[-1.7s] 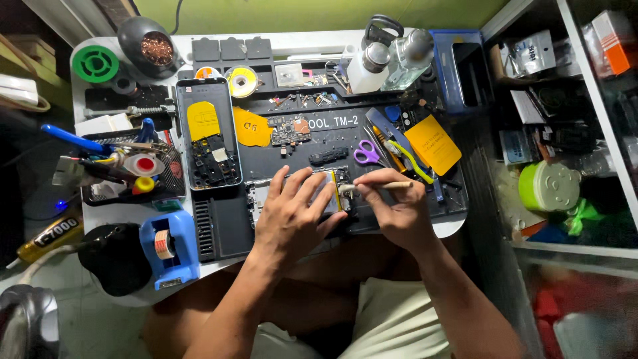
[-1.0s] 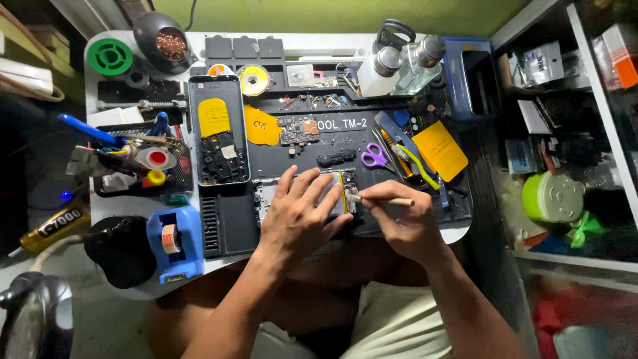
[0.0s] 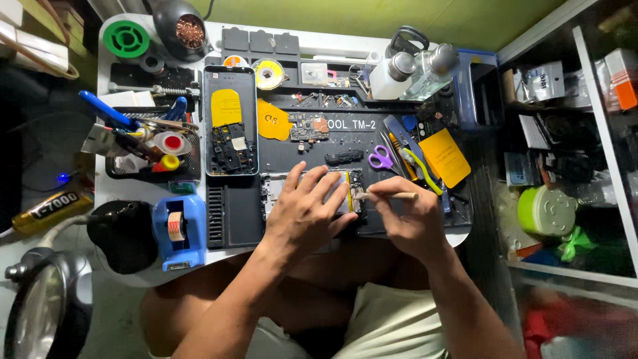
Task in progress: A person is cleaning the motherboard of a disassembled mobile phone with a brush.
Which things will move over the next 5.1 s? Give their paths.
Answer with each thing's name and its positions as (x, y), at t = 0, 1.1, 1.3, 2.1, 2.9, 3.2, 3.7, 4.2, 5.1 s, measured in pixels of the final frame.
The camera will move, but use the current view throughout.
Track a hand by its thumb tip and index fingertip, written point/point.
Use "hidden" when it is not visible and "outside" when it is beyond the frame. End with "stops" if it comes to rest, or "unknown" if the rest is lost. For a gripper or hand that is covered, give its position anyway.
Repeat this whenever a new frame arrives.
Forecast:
small wooden-handled brush: (386, 195) (382, 190) (382, 191) (382, 188) (397, 188) (396, 190) (392, 198) stops
right hand: (374, 191)/(368, 193) (366, 189)/(363, 192) (365, 190)/(360, 192) (366, 187)/(363, 190) (384, 182)/(378, 184) (383, 188)/(379, 189) (376, 194)/(371, 196) (372, 193)/(371, 193) (376, 197)/(376, 199)

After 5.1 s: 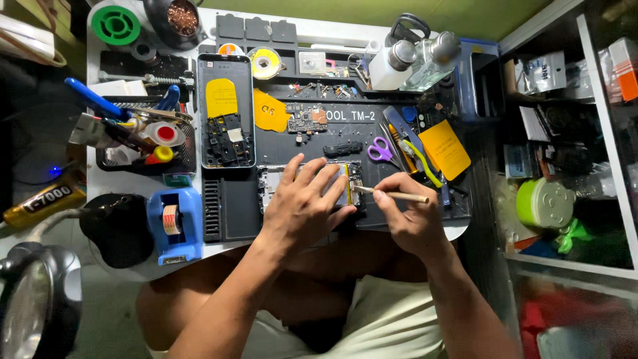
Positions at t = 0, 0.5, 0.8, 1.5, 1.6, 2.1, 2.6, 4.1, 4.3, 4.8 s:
small wooden-handled brush: (391, 194) (393, 193) (393, 192) (400, 182) (395, 183) (394, 175) (393, 172) (395, 187) (415, 186) (412, 192)
left hand: (348, 208)/(345, 179) (347, 208)/(345, 179) (347, 208)/(346, 179) (347, 207)/(346, 178) (348, 207)/(347, 178) (350, 207)/(347, 178) (351, 207)/(348, 178) (352, 207)/(350, 176) (352, 208)/(357, 173) (358, 210)/(363, 167)
right hand: (376, 189)/(375, 191) (379, 187)/(377, 191) (380, 186)/(377, 191) (390, 177)/(388, 179) (384, 178)/(384, 180) (384, 168)/(384, 170) (382, 168)/(382, 169) (382, 181)/(383, 186) (407, 178)/(407, 180) (406, 185)/(406, 183)

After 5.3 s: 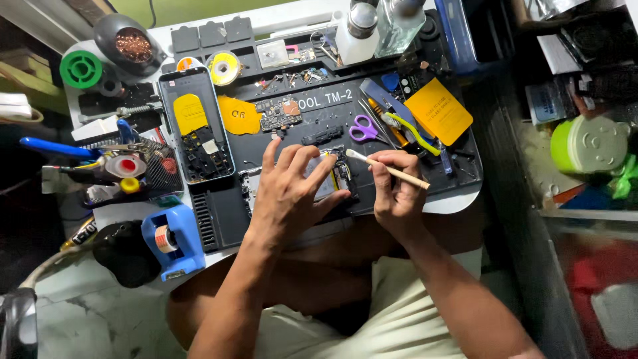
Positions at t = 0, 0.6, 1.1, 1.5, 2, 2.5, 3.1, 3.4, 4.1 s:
left hand: (345, 190)/(334, 158) (345, 189)/(335, 159) (345, 188)/(330, 163) (347, 192)/(331, 165) (345, 200)/(332, 158) (351, 202)/(332, 160) (349, 199)/(332, 160) stops

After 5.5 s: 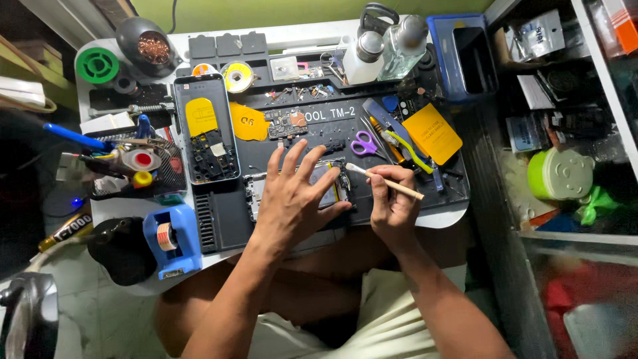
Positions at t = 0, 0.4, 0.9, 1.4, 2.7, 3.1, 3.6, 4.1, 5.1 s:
small wooden-handled brush: (385, 182) (385, 181) (384, 181) (384, 182) (362, 181) (351, 186) (351, 189) (349, 192) (354, 191)
left hand: (346, 205)/(336, 172) (344, 203)/(334, 174) (348, 201)/(332, 174) (347, 206)/(333, 169) (332, 207)/(323, 169) (331, 209)/(319, 170) stops
right hand: (378, 175)/(379, 173) (379, 175)/(379, 173) (378, 175)/(379, 172) (379, 176)/(379, 174) (347, 173)/(343, 168) (348, 179)/(333, 173) (350, 180)/(327, 174) (357, 186)/(330, 174) (359, 184)/(331, 176)

